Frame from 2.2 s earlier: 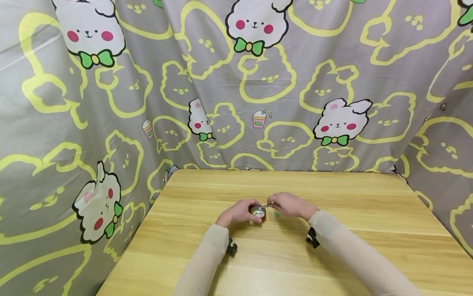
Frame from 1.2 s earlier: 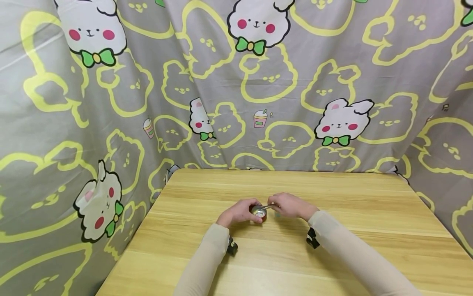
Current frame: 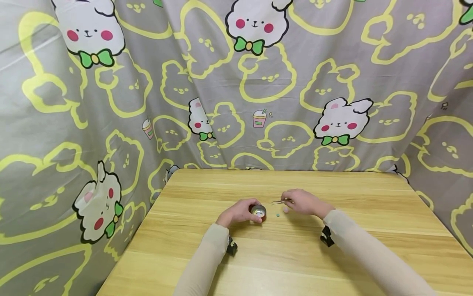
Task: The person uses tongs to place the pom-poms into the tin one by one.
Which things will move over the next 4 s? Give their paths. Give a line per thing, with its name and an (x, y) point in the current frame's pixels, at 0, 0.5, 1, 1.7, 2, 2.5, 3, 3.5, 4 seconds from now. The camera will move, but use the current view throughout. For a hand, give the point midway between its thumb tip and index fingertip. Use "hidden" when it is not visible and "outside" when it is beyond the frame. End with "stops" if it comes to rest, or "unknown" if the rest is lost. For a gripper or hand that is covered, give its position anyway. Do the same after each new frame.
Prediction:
metal tweezers: (281, 201) (290, 200) (293, 203) (295, 206) (294, 206) (295, 206) (296, 205) stops
right hand: (284, 204) (292, 204) (296, 207) (298, 209) (298, 209) (298, 210) (299, 209) stops

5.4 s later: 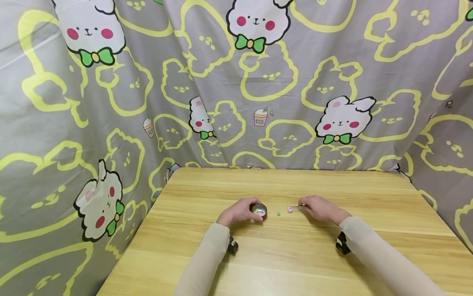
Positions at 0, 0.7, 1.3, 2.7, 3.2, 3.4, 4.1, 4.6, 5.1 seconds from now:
metal tweezers: (298, 206) (294, 203) (285, 203) (272, 208) (273, 208) (274, 208) (277, 207) (276, 206) (287, 207)
pink pom-pom: (290, 209) (285, 205) (276, 204) (264, 211) (264, 211) (265, 211) (265, 209) (263, 213) (263, 213)
right hand: (301, 210) (297, 207) (288, 205) (274, 211) (276, 212) (277, 212) (280, 210) (280, 210) (290, 211)

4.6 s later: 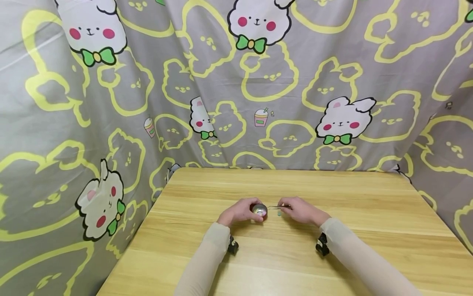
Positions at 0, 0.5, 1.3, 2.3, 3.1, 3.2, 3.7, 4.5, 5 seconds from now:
metal tweezers: (276, 206) (287, 207) (289, 210) (291, 208) (290, 205) (289, 204) (287, 201) (276, 202) (272, 203)
small green pom-pom: (279, 214) (279, 214) (279, 214) (282, 211) (282, 207) (281, 206) (278, 202) (268, 203) (265, 205)
right hand: (281, 210) (291, 211) (291, 214) (293, 212) (293, 208) (293, 207) (290, 204) (279, 204) (275, 206)

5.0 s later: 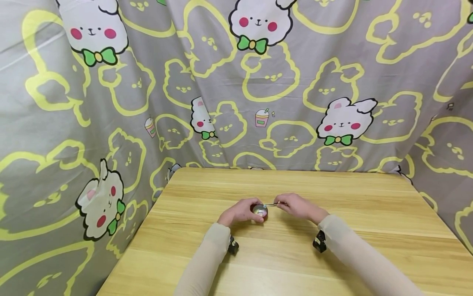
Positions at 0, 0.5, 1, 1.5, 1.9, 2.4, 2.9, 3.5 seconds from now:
metal tweezers: (273, 204) (270, 206) (269, 208) (269, 207) (271, 206) (279, 204) (294, 205) hidden
right hand: (276, 207) (274, 208) (272, 209) (272, 209) (273, 209) (282, 208) (296, 208) unknown

